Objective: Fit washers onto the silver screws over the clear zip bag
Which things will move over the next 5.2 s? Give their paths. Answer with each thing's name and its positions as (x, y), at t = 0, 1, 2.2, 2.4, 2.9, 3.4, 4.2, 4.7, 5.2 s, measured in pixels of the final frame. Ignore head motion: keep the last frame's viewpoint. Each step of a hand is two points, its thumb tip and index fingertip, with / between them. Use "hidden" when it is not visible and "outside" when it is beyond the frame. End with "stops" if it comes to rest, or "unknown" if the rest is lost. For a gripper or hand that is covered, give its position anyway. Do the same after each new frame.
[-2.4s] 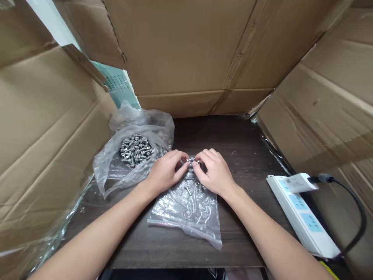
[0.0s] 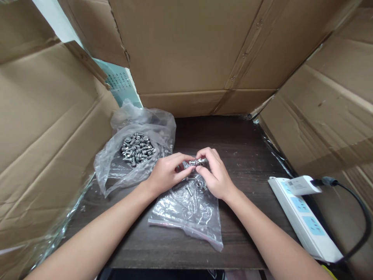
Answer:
right hand: (198, 164)/(197, 163) (198, 158)/(198, 170) (197, 162)/(197, 166) (197, 161)/(197, 162) (198, 157)/(195, 166) (199, 157)/(197, 167) (196, 159)/(195, 171) stops

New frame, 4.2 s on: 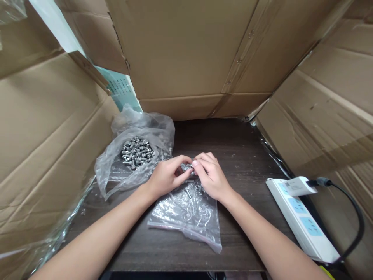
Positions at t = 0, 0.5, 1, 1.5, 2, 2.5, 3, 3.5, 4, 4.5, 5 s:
right hand: (194, 162)/(193, 173) (194, 161)/(193, 172) (192, 161)/(192, 171) (192, 163)/(193, 171) (195, 162)/(194, 168) (194, 165)/(195, 168) (194, 164)/(194, 171) (195, 168)/(195, 158) (197, 163)/(195, 152) stops

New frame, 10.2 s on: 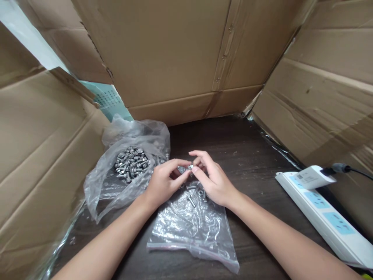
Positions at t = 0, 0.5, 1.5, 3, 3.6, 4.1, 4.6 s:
left hand: (190, 171)/(191, 166) (189, 171)/(191, 166) (190, 171)/(190, 167) (191, 173)/(191, 169) (191, 172)/(190, 167) (188, 174)/(190, 169) (136, 151)/(131, 163)
right hand: (194, 167)/(188, 155) (194, 166)/(186, 156) (196, 164)/(190, 152) (194, 168)/(190, 155) (194, 169)/(189, 156) (192, 168)/(188, 150) (197, 163)/(195, 151)

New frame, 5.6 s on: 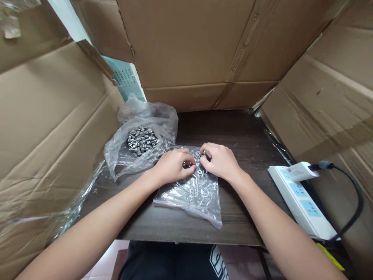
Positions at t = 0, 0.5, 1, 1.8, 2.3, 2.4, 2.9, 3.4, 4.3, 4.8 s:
silver screw: hidden (189, 166) (195, 154) (193, 151) (192, 151) (190, 151) hidden hidden (193, 148) (194, 149)
left hand: (193, 167)/(194, 167) (193, 169)/(192, 168) (195, 155)/(195, 154) (193, 154)/(194, 148) (193, 152)/(197, 144) (192, 152)/(195, 143) (187, 145)/(193, 147) (184, 151)/(193, 147) (192, 150)/(197, 140) (194, 151)/(197, 141)
right hand: (204, 157)/(202, 156) (203, 160)/(203, 158) (202, 158)/(200, 158) (198, 153)/(196, 150) (199, 151)/(196, 148) (199, 150)/(196, 150) (190, 161)/(184, 161) (189, 162)/(184, 159) (201, 146)/(196, 149) (200, 149)/(193, 148)

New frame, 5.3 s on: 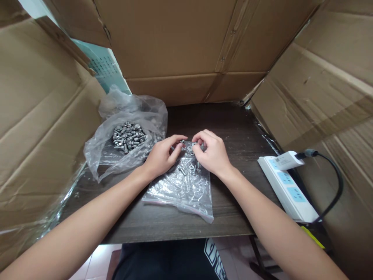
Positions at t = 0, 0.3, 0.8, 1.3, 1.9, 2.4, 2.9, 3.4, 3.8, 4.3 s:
left hand: (181, 145)/(187, 139) (181, 144)/(187, 140) (181, 146)/(186, 135) (183, 148)/(187, 136) (184, 147)/(187, 137) (183, 147)/(187, 132) (184, 149)/(187, 133) (184, 148)/(186, 132) (183, 149)/(188, 132) (184, 146)/(185, 139)
right hand: (196, 145)/(192, 145) (194, 152)/(193, 152) (192, 149)/(189, 150) (190, 144)/(187, 143) (188, 144)/(187, 144) (189, 145)/(183, 144) (191, 144)/(186, 140) (194, 146)/(192, 153) (186, 149)/(180, 144) (189, 143)/(184, 139)

